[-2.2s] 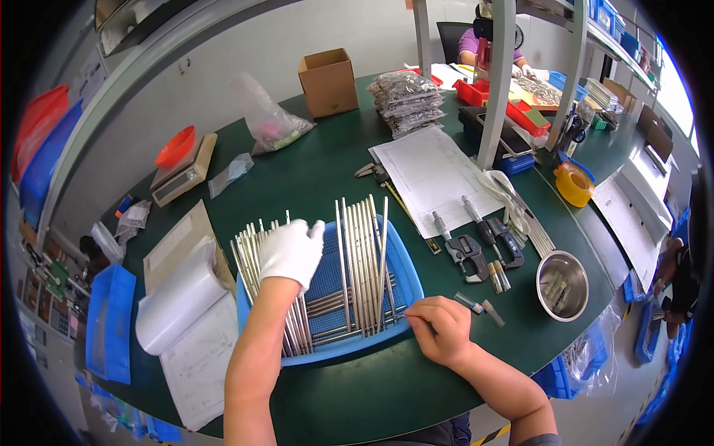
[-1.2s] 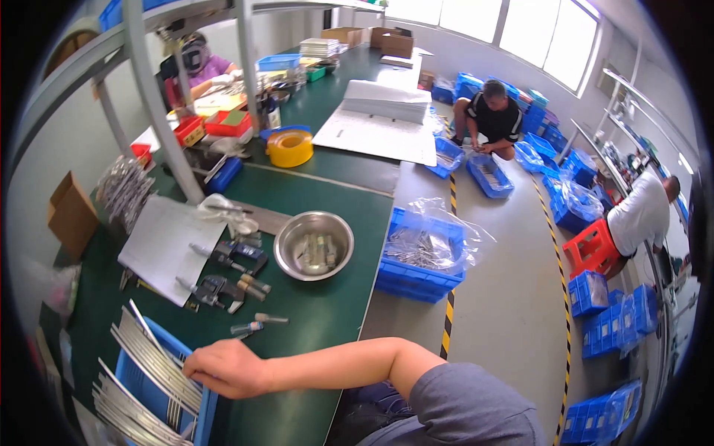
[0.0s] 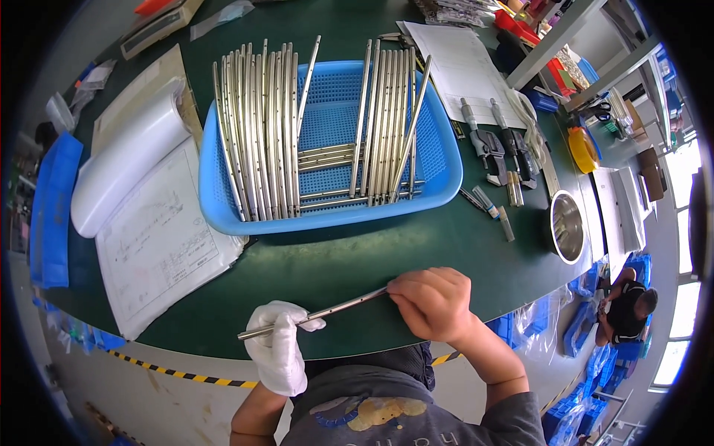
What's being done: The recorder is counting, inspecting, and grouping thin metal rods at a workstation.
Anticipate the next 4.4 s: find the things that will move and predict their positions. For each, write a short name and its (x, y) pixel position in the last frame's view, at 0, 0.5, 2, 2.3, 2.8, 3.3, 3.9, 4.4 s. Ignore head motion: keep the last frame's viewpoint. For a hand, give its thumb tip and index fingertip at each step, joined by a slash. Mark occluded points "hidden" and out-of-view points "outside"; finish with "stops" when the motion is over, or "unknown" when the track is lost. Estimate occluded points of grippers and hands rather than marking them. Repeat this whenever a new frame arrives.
single thin steel rod: (324, 312) (334, 311) (337, 317) (336, 317) (336, 315) (347, 311) (350, 307) (247, 255)
thin metal pin gauge: (386, 292) (369, 299) (346, 314) (328, 318) (326, 318) (327, 328) (412, 254) (477, 187)
left hand: (282, 316)/(293, 315) (289, 316)/(298, 317) (276, 313)/(319, 312) (272, 318)/(320, 313) (271, 317)/(321, 312) (291, 314)/(328, 310) (296, 314)/(319, 310) (102, 262)/(146, 257)
right hand: (400, 291)/(401, 290) (389, 300)/(386, 299) (367, 310)/(363, 309) (349, 316)/(345, 313) (340, 322)/(338, 315) (342, 331)/(336, 321) (314, 325)/(303, 318) (479, 191)/(484, 189)

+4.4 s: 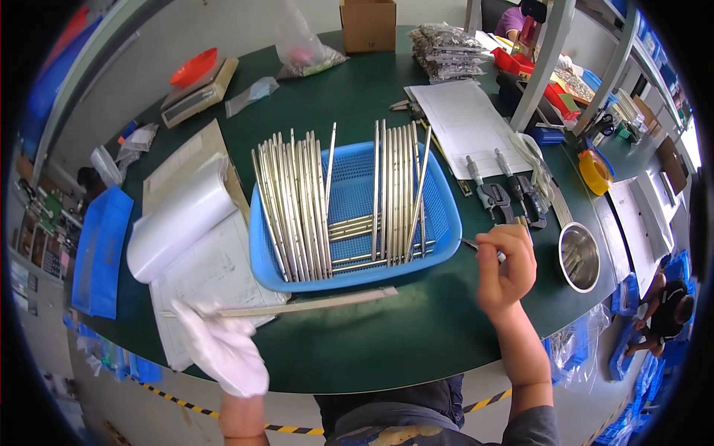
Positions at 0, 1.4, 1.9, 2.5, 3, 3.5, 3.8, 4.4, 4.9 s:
single thin steel rod: (284, 308) (389, 210) stops
small bunch of steel rods: hidden hidden (232, 235) (282, 344) (337, 351) stops
thin metal pin gauge: (470, 242) (443, 245) (443, 251) (450, 248) (411, 344) (408, 354) stops
left hand: (167, 304)/(204, 304) (308, 163)/(298, 174) (173, 179)/(199, 206) (245, 322)/(259, 326) (279, 339)/(295, 342) (283, 344)/(295, 348) (282, 344)/(295, 347) (285, 349)/(296, 349) (293, 351)/(298, 349)
right hand: (473, 245)/(475, 242) (452, 243)/(455, 242) (456, 249)/(458, 247) (465, 247)/(463, 245) (422, 340)/(421, 337) (426, 354)/(421, 350) (421, 355)/(416, 351) (414, 362)/(415, 353) (417, 356)/(416, 349)

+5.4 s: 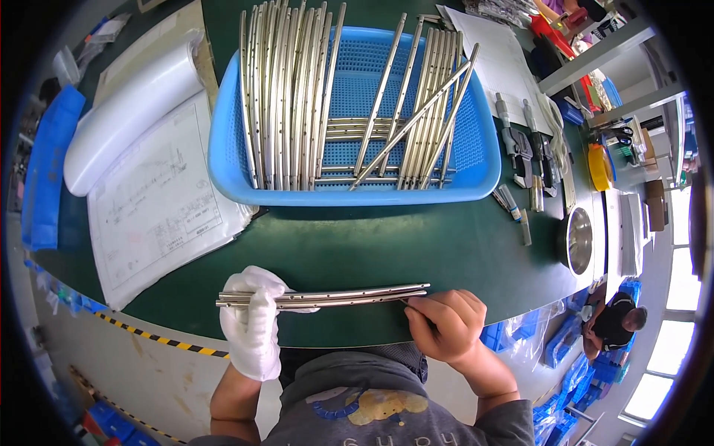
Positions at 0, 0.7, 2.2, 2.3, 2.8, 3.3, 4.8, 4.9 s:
thin metal pin gauge: (403, 301) (410, 295) (378, 303) (375, 303) (385, 302) (375, 302) (376, 311) (371, 309)
left hand: (264, 292)/(269, 292) (265, 290)/(271, 289) (269, 292)/(274, 289) (270, 293)/(275, 290) (272, 292)/(275, 291) (273, 292)/(276, 290) (288, 293)/(291, 292) (288, 294)/(292, 293)
right hand: (410, 305)/(417, 300) (414, 297)/(423, 296) (397, 305)/(398, 305) (389, 309)/(392, 302) (400, 300)/(401, 298) (391, 310)/(394, 304) (385, 311)/(387, 309) (381, 309)/(384, 307)

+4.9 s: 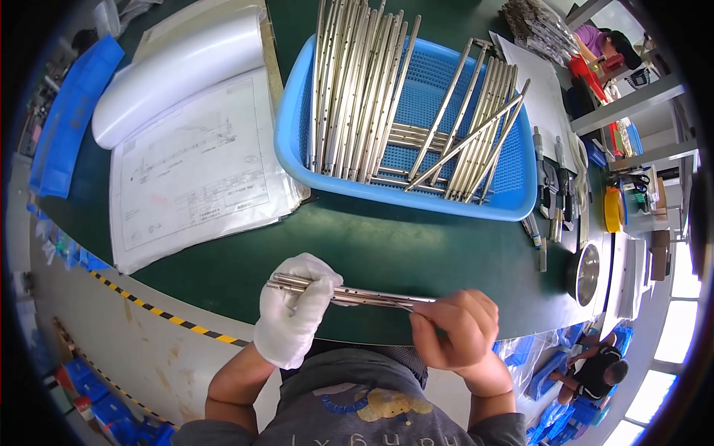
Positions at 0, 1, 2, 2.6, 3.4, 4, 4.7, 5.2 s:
thin metal pin gauge: (406, 308) (386, 297) (372, 304) (379, 301) (369, 290) (363, 298) (355, 300) (364, 294)
left hand: (326, 283)/(330, 283) (336, 283)/(341, 284) (343, 284)/(345, 286) (344, 282)/(347, 283) (317, 265)/(353, 282) (314, 265)/(353, 280) (327, 268)/(358, 281) (327, 270)/(358, 283)
right hand: (415, 309)/(420, 307) (401, 303)/(405, 299) (392, 310)/(392, 305) (392, 302)/(394, 297) (387, 294)/(387, 293) (375, 302)/(377, 297) (375, 307)/(368, 304) (374, 299)/(374, 293)

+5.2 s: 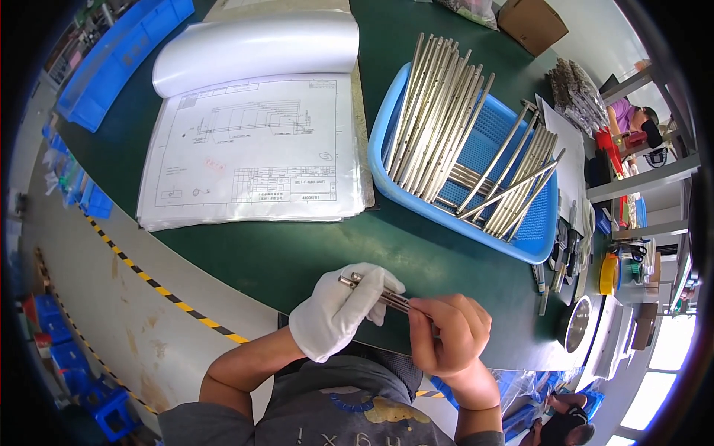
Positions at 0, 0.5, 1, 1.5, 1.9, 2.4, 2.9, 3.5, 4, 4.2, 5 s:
small bunch of steel rods: (399, 303) (373, 288) (398, 301) (536, 143) (473, 150) hidden hidden hidden hidden hidden hidden
thin metal pin gauge: (405, 301) (474, 286) (524, 271) (558, 258) (551, 260) (529, 263) (517, 259) (520, 259) (514, 259) (520, 258) (520, 258)
left hand: (376, 275)/(396, 292) (389, 290)/(394, 292) (359, 265)/(370, 283) (579, 40)/(549, 77) (527, 117)/(494, 114) (482, 182)/(469, 132) (484, 123)/(475, 141) (493, 175)/(470, 155) (466, 109)/(444, 86) (433, 106)/(431, 87) (512, 57)/(495, 65)
right hand: (411, 307)/(416, 301) (401, 304)/(407, 296) (494, 287)/(501, 287) (564, 266)/(566, 267) (551, 267)/(560, 270) (529, 269)/(539, 274) (519, 265)/(526, 269) (520, 266)/(529, 270) (516, 265)/(525, 268) (523, 265)/(531, 267) (526, 264)/(532, 267)

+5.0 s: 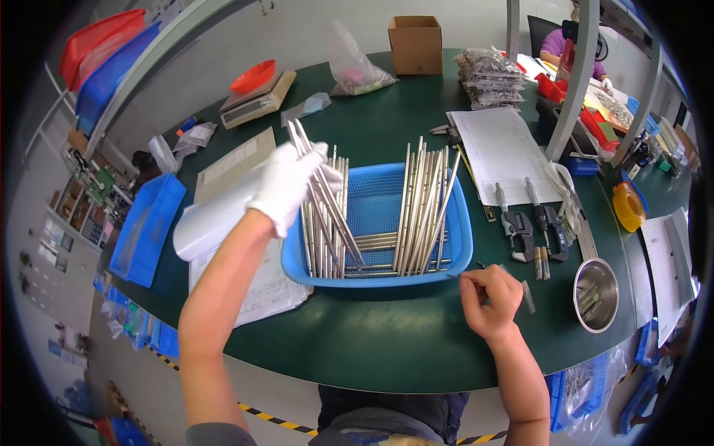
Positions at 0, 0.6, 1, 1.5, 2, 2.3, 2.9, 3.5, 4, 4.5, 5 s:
larger bunch of steel rods: (327, 195) (340, 313) (304, 306) (339, 340) (340, 339) (337, 336) (329, 331) stops
thin metal pin gauge: (453, 277) (458, 273) (458, 277) (415, 349) (418, 359) (383, 360) (383, 356) (388, 354) (393, 354) (399, 354) (403, 342)
left hand: (323, 146)/(326, 156) (340, 304)/(349, 303) (262, 274)/(277, 276) (282, 311)/(296, 306) (287, 315)/(297, 306) (289, 313)/(298, 303) (291, 313)/(300, 304) (295, 312)/(305, 303) stops
right hand: (467, 278)/(469, 278) (471, 275)/(473, 274) (472, 279)/(473, 277) (431, 348)/(431, 345) (430, 360)/(429, 355) (397, 365)/(396, 359) (394, 359)/(392, 353) (396, 355)/(392, 352) (401, 354)/(392, 350) (405, 350)/(399, 349) (409, 341)/(404, 340)

